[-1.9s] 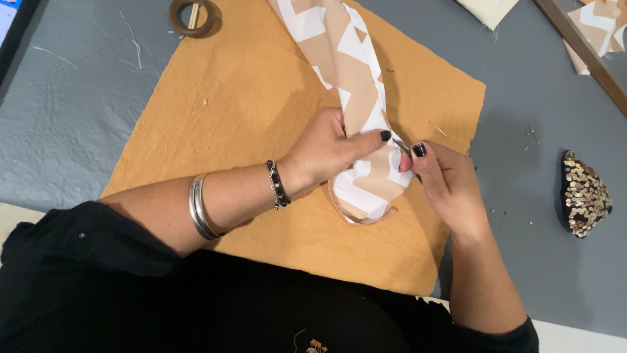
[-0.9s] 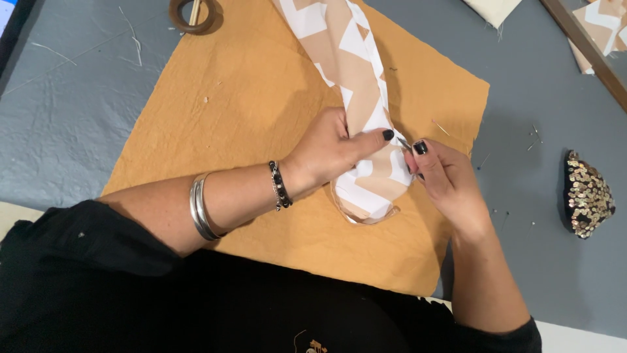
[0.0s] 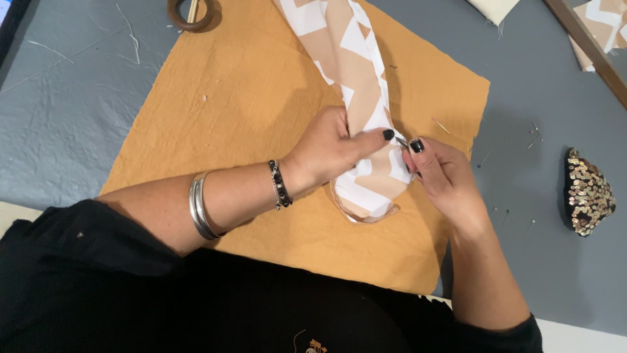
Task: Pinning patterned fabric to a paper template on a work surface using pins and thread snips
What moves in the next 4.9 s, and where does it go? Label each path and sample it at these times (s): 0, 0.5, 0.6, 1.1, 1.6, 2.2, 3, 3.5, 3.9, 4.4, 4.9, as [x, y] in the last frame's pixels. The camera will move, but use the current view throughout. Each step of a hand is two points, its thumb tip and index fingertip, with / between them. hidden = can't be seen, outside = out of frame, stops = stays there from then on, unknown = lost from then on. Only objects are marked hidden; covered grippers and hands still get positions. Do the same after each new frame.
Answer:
thread snips with blue handle: [407, 146] [446, 145] [439, 149] [444, 132] [435, 135] [442, 146] [408, 145] [403, 140] [468, 140] [448, 128] [427, 160]
left hand: [388, 133]/[387, 137] [389, 135]/[384, 140] [394, 136]/[387, 140] [399, 144]/[393, 147] [394, 137]/[388, 143] [393, 134]/[388, 135] [395, 136]/[391, 140] [395, 136]/[391, 138] [396, 135]/[394, 135] [396, 134]/[391, 132] [400, 125]/[397, 114]
right hand: [412, 138]/[407, 173] [430, 150]/[421, 132] [406, 145]/[410, 129] [412, 130]/[414, 128] [408, 135]/[410, 133] [460, 139]/[425, 152] [416, 143]/[397, 166] [409, 140]/[400, 170] [439, 126]/[430, 122] [409, 128]/[414, 127] [407, 142]/[413, 135]

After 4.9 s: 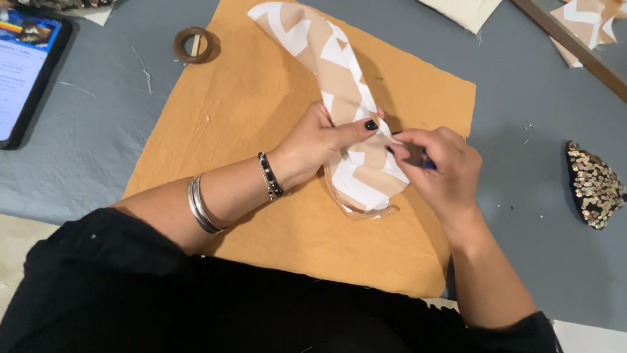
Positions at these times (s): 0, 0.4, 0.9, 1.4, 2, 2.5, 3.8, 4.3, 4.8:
beige and white chevron fabric piece: [347, 104] [339, 99] [341, 94] [349, 102] [346, 116] [351, 121] [347, 114] [354, 120] [357, 126]
thread snips with blue handle: [416, 157] [420, 157] [451, 136] [459, 132] [441, 153] [417, 164] [415, 155] [448, 158] [427, 154]
left hand: [383, 124]/[380, 116] [381, 118]/[382, 101] [374, 103]/[375, 69] [366, 59]/[358, 54] [388, 140]/[384, 114] [392, 153]/[392, 132] [374, 129]/[376, 126] [383, 146]/[382, 138] [382, 155]/[378, 139]
right hand: [396, 142]/[399, 135] [398, 140]/[412, 125] [418, 133]/[423, 134] [429, 127]/[428, 139] [406, 141]/[409, 132] [401, 149]/[398, 152] [427, 150]/[409, 165] [423, 157]/[428, 151] [401, 151]/[403, 149]

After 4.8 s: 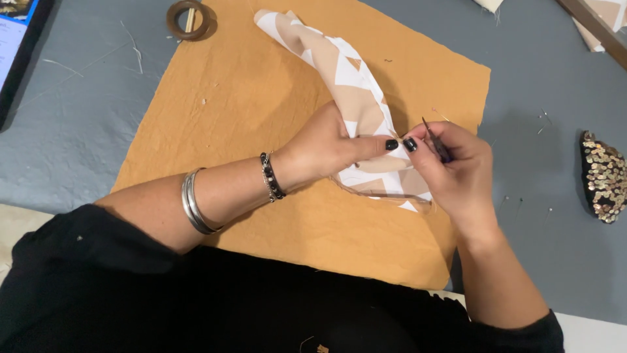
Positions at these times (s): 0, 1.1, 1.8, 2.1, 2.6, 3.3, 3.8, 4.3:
beige and white chevron fabric piece: [363, 112] [355, 99] [356, 99] [356, 100] [355, 99] [356, 102] [362, 108] [361, 111]
thread snips with blue handle: [437, 143] [427, 147] [412, 142] [410, 141] [409, 140] [402, 139] [442, 150] [443, 134]
left hand: [389, 144]/[385, 126] [392, 121]/[389, 116] [394, 125]/[391, 119] [393, 125]/[390, 118] [393, 123]/[390, 118] [389, 123]/[385, 120] [399, 134]/[391, 129] [393, 144]/[388, 134]
right hand: [410, 140]/[412, 138] [437, 141]/[413, 158] [426, 137]/[407, 161] [425, 136]/[407, 161] [419, 135]/[405, 162] [410, 141]/[407, 162] [405, 142]/[410, 129] [409, 133]/[409, 130]

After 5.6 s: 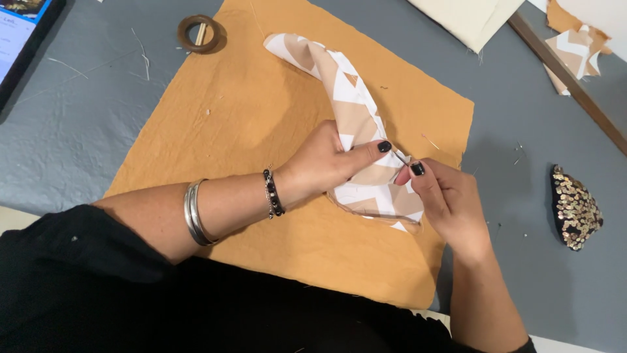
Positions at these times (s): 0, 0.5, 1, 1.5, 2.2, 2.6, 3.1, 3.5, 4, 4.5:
thread snips with blue handle: [406, 162] [404, 162] [405, 162] [399, 164] [435, 175] [438, 164] [440, 166] [409, 168] [406, 166] [405, 166]
left hand: [388, 144]/[384, 143] [382, 147]/[381, 149] [382, 150]/[379, 150] [387, 152]/[384, 153] [395, 165]/[390, 156] [392, 165]/[388, 155] [389, 149]/[387, 149] [389, 147]/[387, 147] [389, 149]/[387, 148] [388, 153]/[387, 148]
right hand: [419, 163]/[399, 182] [416, 162]/[399, 187] [416, 160]/[401, 191] [407, 165]/[404, 196] [404, 163]/[406, 161] [407, 157]/[407, 155] [423, 163]/[419, 157] [421, 164]/[406, 189] [415, 160]/[404, 189] [414, 160]/[405, 191]

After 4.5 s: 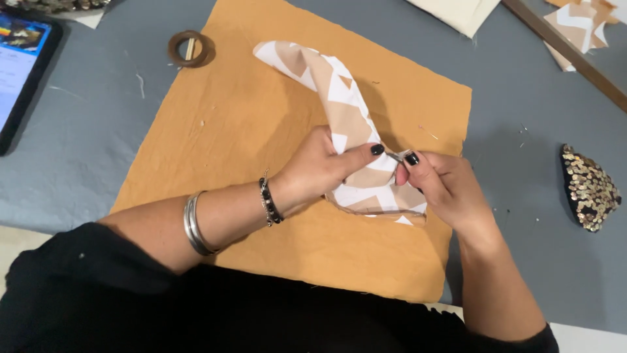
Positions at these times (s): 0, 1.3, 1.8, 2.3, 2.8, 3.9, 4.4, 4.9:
thread snips with blue handle: [400, 159] [409, 163] [422, 165] [429, 158] [430, 160] [402, 159] [399, 158] [394, 162]
left hand: [381, 148]/[380, 143] [382, 154]/[382, 149] [389, 158]/[386, 151] [386, 151]/[384, 148] [381, 145]/[381, 148] [382, 146]/[383, 148] [382, 147]/[384, 147] [382, 159]/[383, 155]
right hand: [408, 152]/[402, 185] [408, 157]/[411, 187] [397, 159]/[400, 151] [407, 152]/[406, 154] [440, 151]/[414, 165] [414, 157]/[402, 187] [409, 154]/[401, 187] [401, 160]/[399, 186]

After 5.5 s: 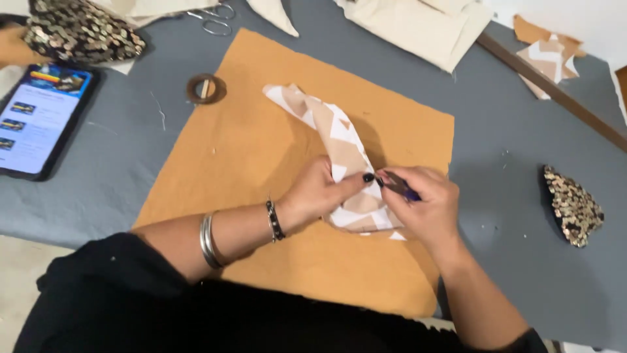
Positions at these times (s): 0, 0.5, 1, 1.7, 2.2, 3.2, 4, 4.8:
thread snips with blue handle: [401, 187] [406, 174] [421, 178] [387, 180] [387, 181] [418, 180] [406, 176] [396, 181]
left hand: [372, 176]/[369, 180] [370, 178]/[365, 182] [367, 170]/[367, 175] [359, 171]/[362, 174] [361, 169]/[364, 172] [361, 172]/[363, 174] [374, 178]/[373, 184] [366, 165]/[363, 169]
right hand: [382, 183]/[383, 171] [384, 176]/[386, 171] [396, 168]/[397, 160] [399, 179]/[385, 199] [399, 176]/[385, 200] [396, 178]/[396, 166] [389, 173]/[388, 174] [405, 178]/[390, 196]

